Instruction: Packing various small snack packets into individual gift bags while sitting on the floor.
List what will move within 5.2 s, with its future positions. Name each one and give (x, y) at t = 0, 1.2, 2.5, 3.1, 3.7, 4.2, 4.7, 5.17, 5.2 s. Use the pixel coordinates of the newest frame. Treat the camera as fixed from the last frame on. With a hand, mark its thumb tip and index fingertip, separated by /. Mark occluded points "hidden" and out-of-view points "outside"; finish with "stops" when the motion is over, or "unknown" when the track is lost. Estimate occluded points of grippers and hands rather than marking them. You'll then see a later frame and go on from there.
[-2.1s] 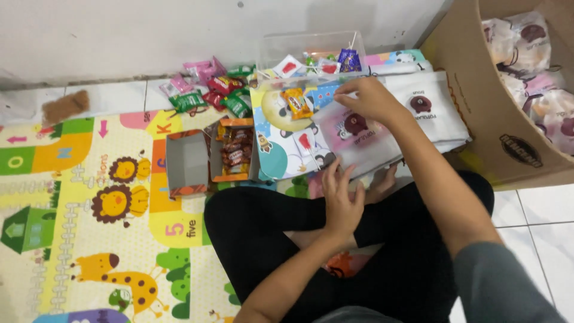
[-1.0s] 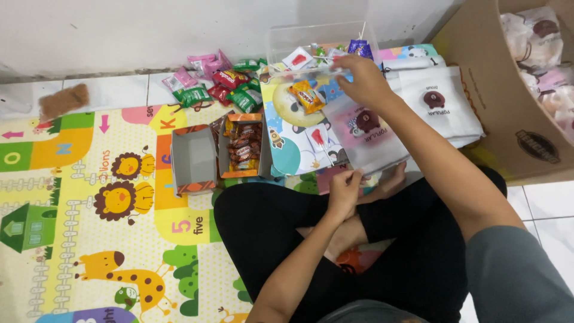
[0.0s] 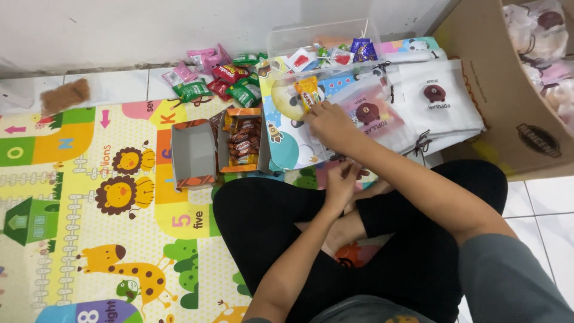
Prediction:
red lollipop in white wrapper: hidden (404, 189) (394, 133) (389, 119) stops
yellow-orange snack packet: (309, 94) (309, 94) (309, 94) (309, 94) (309, 96) (311, 147) (337, 156) (353, 156) (352, 156)
left hand: (360, 164)/(365, 165) (376, 168)/(366, 149) (387, 172)/(393, 165) (337, 159)/(345, 140) (374, 183)/(351, 151) (305, 148)/(297, 140) (335, 160)/(319, 149) (344, 163)/(335, 151) (343, 163)/(335, 152)
right hand: (313, 131)/(307, 118) (414, 192)/(417, 180) (395, 163)/(397, 159) (406, 174)/(417, 174) (307, 109)/(320, 99) (313, 163)/(317, 131) (345, 156)/(351, 157) (363, 158)/(367, 151) (366, 159)/(369, 150)

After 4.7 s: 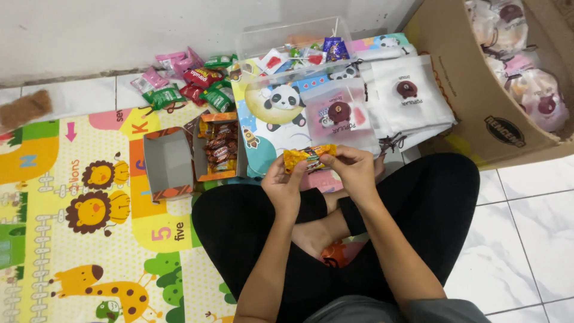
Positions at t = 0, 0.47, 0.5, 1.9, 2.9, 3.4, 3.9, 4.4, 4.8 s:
translucent drawstring gift bag with bear print: (341, 118) (341, 118) (341, 118) (336, 121) (345, 109) (336, 113) (307, 132) (298, 126) (298, 122)
red lollipop in white wrapper: (359, 116) (359, 116) (359, 116) (354, 112) (361, 103) (356, 111) (302, 139) hidden hidden
yellow-orange snack packet: (309, 158) (325, 157) (325, 157) (330, 135) (341, 127) (323, 123) hidden hidden hidden
left hand: (308, 162)/(292, 151) (317, 164)/(308, 152) (317, 164)/(309, 153) (338, 166)/(343, 157) (304, 152)/(314, 141) (245, 156)/(253, 148) (278, 163)/(272, 155) (303, 156)/(294, 148) (287, 157)/(284, 149)
right hand: (318, 157)/(324, 157) (336, 158)/(340, 151) (338, 158)/(341, 149) (337, 147)/(348, 133) (397, 130)/(393, 136) (415, 131)/(407, 151) (335, 185)/(325, 174) (333, 154)/(333, 143) (325, 153)/(332, 140)

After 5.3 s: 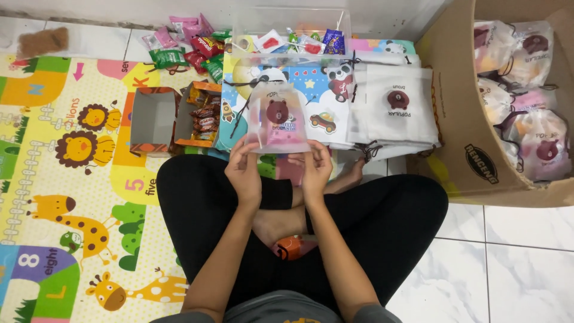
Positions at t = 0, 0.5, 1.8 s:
left hand: (255, 148)/(258, 142) (250, 145)/(245, 140) (236, 123)/(245, 116)

